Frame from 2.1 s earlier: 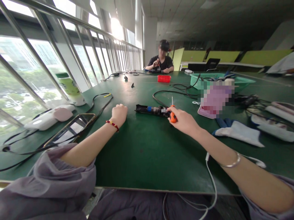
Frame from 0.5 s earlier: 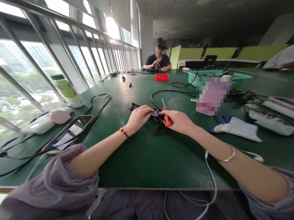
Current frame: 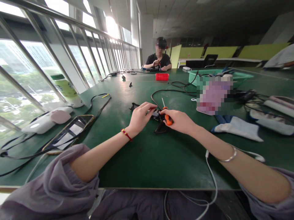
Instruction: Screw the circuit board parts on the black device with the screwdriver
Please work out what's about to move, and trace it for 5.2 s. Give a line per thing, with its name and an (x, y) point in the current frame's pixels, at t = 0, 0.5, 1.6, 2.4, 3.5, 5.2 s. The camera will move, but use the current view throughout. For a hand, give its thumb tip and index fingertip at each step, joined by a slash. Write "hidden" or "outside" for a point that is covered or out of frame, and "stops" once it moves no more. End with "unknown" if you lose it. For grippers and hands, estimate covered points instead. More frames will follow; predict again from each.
orange-handled screwdriver: (167, 116) (166, 115) (179, 110) (177, 112) (175, 106) (175, 107)
left hand: (153, 110)/(157, 109) (157, 115)/(157, 116) (153, 116)/(154, 113) stops
right hand: (165, 122)/(160, 114) (165, 122)/(160, 114) (174, 105)/(178, 111) (171, 109)/(176, 102) (173, 110)/(177, 96) (171, 109)/(175, 98)

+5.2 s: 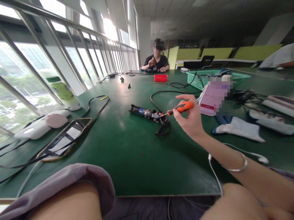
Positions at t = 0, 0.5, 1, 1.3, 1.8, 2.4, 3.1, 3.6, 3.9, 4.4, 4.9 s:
orange-handled screwdriver: (177, 109) (175, 108) (180, 112) (181, 110) (182, 108) (183, 108) (182, 105) (181, 110) (155, 142) (159, 136) (159, 134)
black corded device with exposed circuit board: (147, 114) (147, 114) (147, 113) (148, 113) (148, 111) (148, 112) (148, 112) (149, 112) (147, 111) (136, 109) (93, 102)
right hand: (173, 111)/(177, 100) (172, 112)/(178, 98) (175, 107)/(179, 101) (176, 107)/(180, 99) (177, 104)/(179, 105) (178, 104)/(182, 98) (177, 104)/(183, 98) (175, 108)/(176, 110) (156, 147)/(154, 143) (161, 141)/(156, 138) (159, 141)/(156, 138)

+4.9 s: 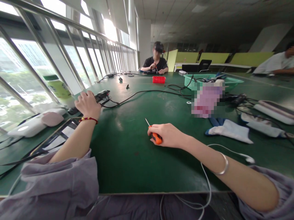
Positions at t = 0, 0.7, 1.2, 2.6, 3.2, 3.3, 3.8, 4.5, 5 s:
orange-handled screwdriver: (154, 134) (154, 134) (153, 139) (152, 137) (173, 108) (169, 110) (167, 113) (165, 115) (165, 116)
black corded device with exposed circuit board: (91, 101) (97, 99) (149, 108) (144, 111) stops
left hand: (98, 103)/(93, 96) (102, 98)/(102, 93) (151, 111)/(152, 104) (111, 110)/(116, 109) (134, 125)/(139, 127) (140, 126)/(144, 129) (150, 122)/(151, 123) (151, 111)/(152, 112) (143, 121)/(151, 121)
right hand: (153, 141)/(151, 137) (153, 141)/(150, 137) (152, 146)/(150, 143) (152, 145)/(149, 141) (170, 113)/(169, 108) (166, 116)/(165, 110) (164, 120)/(163, 114) (164, 122)/(160, 116) (164, 122)/(161, 117)

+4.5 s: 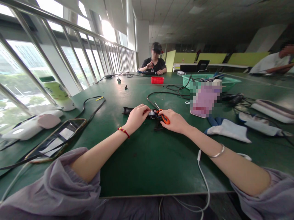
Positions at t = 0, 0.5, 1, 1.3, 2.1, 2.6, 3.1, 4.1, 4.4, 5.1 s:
orange-handled screwdriver: (163, 116) (163, 116) (163, 117) (163, 116) (164, 114) (183, 100) (177, 105) (177, 108) (176, 108) (176, 105)
left hand: (149, 111)/(150, 113) (141, 122)/(149, 122) (147, 123)/(150, 125) (155, 112)/(156, 114) (154, 116)/(156, 116) (152, 118)/(148, 109) (154, 117)/(148, 110) stops
right hand: (162, 123)/(158, 116) (162, 123)/(159, 117) (162, 123)/(159, 118) (163, 123)/(159, 117) (163, 120)/(160, 113) (182, 95)/(184, 99) (174, 102)/(176, 103) (176, 102)/(177, 107) (175, 102)/(176, 108) (176, 100)/(178, 103)

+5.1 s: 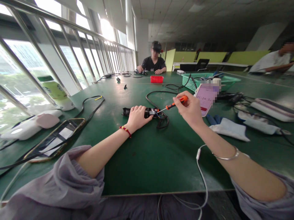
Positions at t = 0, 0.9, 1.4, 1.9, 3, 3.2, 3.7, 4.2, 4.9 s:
right hand: (174, 99)/(176, 102) (174, 100)/(175, 101) (173, 99)/(175, 100) (170, 102)/(173, 100) (170, 104)/(174, 97) (170, 100)/(174, 102) (168, 104)/(171, 102) (168, 106)/(176, 93) (169, 103)/(181, 92)

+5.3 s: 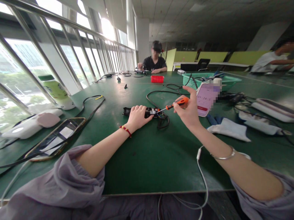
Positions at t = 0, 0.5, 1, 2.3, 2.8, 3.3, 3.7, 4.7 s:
orange-handled screwdriver: (174, 105) (174, 106) (174, 108) (171, 109) (170, 110) (167, 104) (170, 110) (169, 108)
right hand: (173, 102)/(181, 89) (170, 103)/(176, 97) (170, 103)/(173, 101) (168, 106)/(172, 108) (166, 106)/(169, 103) (166, 108)/(171, 96) (166, 107)/(169, 102) (166, 108)/(170, 98)

